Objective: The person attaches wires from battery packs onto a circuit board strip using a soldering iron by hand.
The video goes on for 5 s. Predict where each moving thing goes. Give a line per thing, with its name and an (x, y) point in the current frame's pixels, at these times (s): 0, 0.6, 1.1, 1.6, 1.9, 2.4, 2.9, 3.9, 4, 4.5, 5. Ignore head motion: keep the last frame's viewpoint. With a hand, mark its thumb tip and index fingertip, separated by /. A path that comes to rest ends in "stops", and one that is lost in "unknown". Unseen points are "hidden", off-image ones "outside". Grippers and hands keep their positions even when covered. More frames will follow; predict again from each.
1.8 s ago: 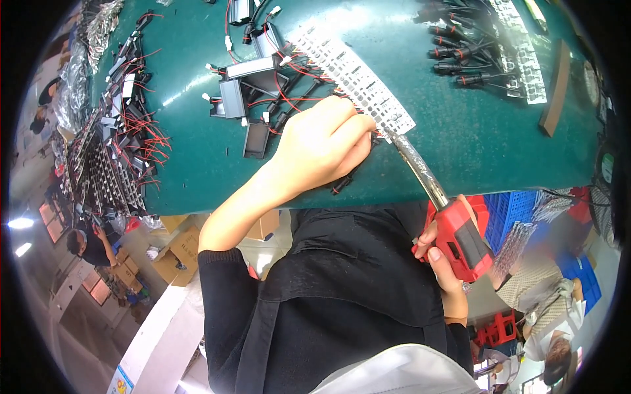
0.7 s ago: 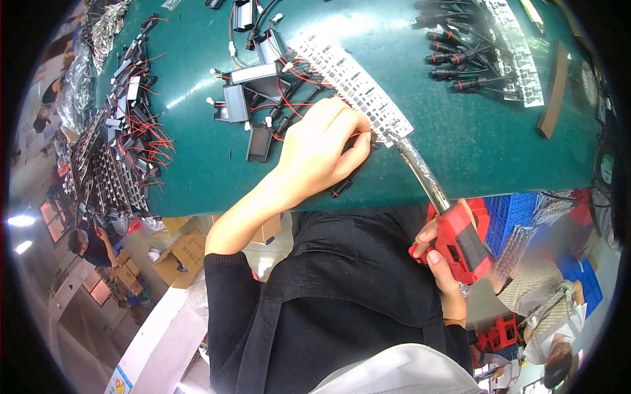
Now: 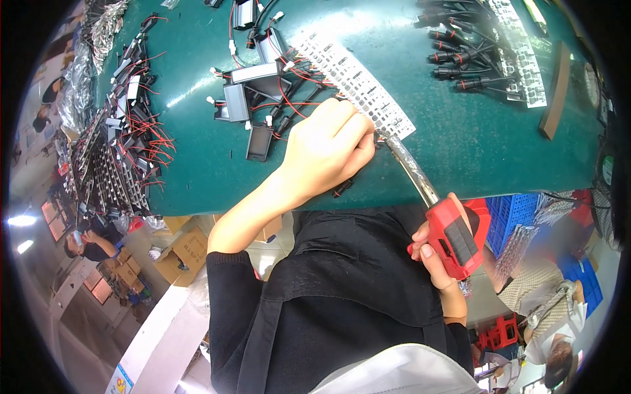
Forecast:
red soldering gun: (451, 230) (461, 234) (501, 224) (543, 156) (546, 146) (543, 133) (537, 125) (536, 137) (536, 137) (537, 124) (543, 130)
white circuit board strip with cables: (357, 85) (359, 86) (349, 111) (356, 135) (104, 133) hidden hidden hidden hidden hidden (70, 184)
left hand: (365, 131)/(366, 129) (365, 133)/(366, 130) (318, 175)/(321, 170) (347, 208)/(350, 197) (88, 206)/(81, 207) unknown
right hand: (424, 243)/(445, 194) (430, 250)/(457, 195) (476, 243)/(482, 201) (532, 181)/(538, 120) (534, 169)/(532, 141) (527, 149)/(525, 126) (525, 144)/(522, 119) (524, 152)/(523, 116) (525, 151)/(523, 116) (524, 145)/(521, 115) (529, 147)/(529, 118)

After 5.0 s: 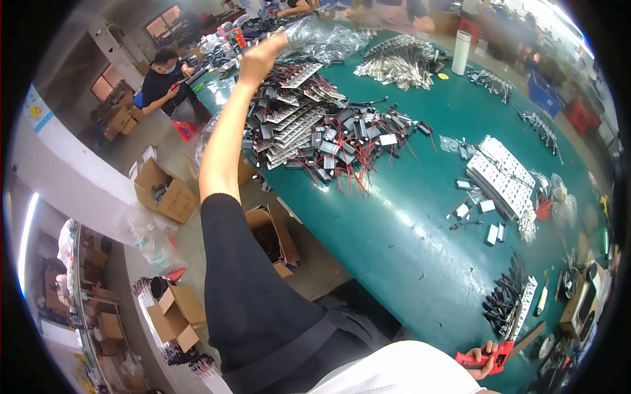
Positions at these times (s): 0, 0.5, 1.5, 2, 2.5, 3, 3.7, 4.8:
red soldering gun: (504, 353) (501, 362) (504, 365) (535, 380) (506, 357) (459, 339) (469, 325) (441, 339)
white circuit board strip with cables: (525, 307) (525, 307) (448, 292) (440, 288) (440, 288) (442, 286) (431, 289) (436, 285)
black battery pack with wires: hidden hidden hidden hidden hidden (431, 229) (415, 228) (415, 228)
left hand: (281, 47)/(285, 37) (401, 182)/(412, 178) (447, 290)/(458, 287) (409, 162)/(420, 163) (417, 148)/(421, 146) (426, 251)/(439, 250) (405, 274)/(414, 272) (400, 263)/(414, 262)
right hand: (491, 358)/(500, 346) (490, 371)/(511, 351) (491, 377)/(512, 354) (519, 384)/(537, 368) (490, 363)/(510, 339) (447, 339)/(464, 322) (456, 327)/(474, 307) (422, 341)/(442, 322)

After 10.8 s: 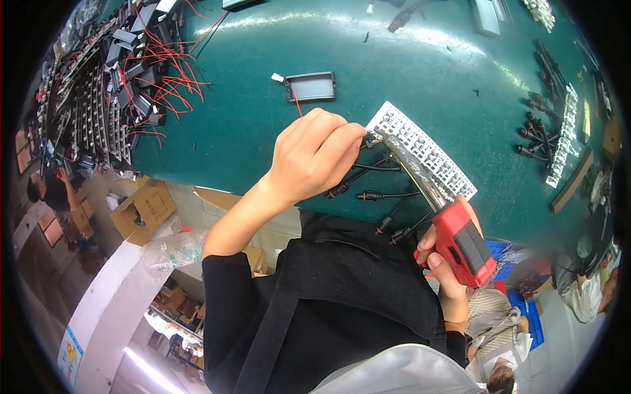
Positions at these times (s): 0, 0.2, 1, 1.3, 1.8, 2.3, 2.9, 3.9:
red soldering gun: (460, 239) (458, 238) (468, 244) (467, 243) (463, 239) (464, 238) (505, 232) (514, 244)
left hand: (351, 135)/(358, 129) (351, 136)/(358, 129) (348, 157)/(361, 145) (352, 152)/(362, 137) (354, 146)/(369, 136) (354, 145)/(369, 135) (355, 146)/(368, 137) (213, 18)/(203, 9)
right hand: (431, 254)/(453, 195) (429, 253)/(449, 196) (438, 261)/(463, 201) (436, 259)/(458, 201) (435, 254)/(451, 198) (438, 252)/(455, 195) (485, 250)/(505, 182) (493, 260)/(523, 202)

